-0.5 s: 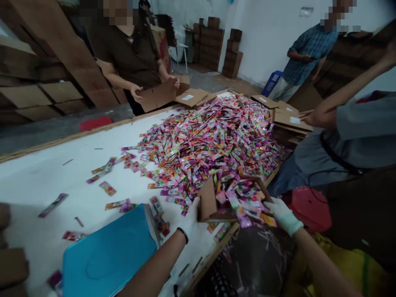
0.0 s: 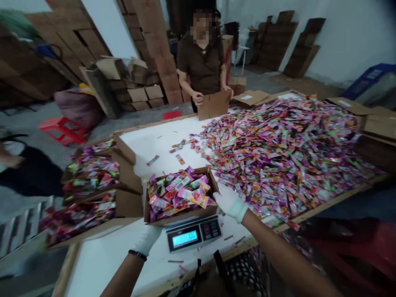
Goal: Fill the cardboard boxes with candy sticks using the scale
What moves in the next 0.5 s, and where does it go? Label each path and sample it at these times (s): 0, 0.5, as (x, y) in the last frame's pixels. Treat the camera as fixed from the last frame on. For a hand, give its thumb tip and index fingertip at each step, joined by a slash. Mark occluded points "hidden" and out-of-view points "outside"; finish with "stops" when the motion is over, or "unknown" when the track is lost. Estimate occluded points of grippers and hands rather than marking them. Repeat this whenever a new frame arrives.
open cardboard box of candy sticks: (181, 196) (167, 206)
right hand: (214, 193)/(211, 186) (204, 188)/(206, 170)

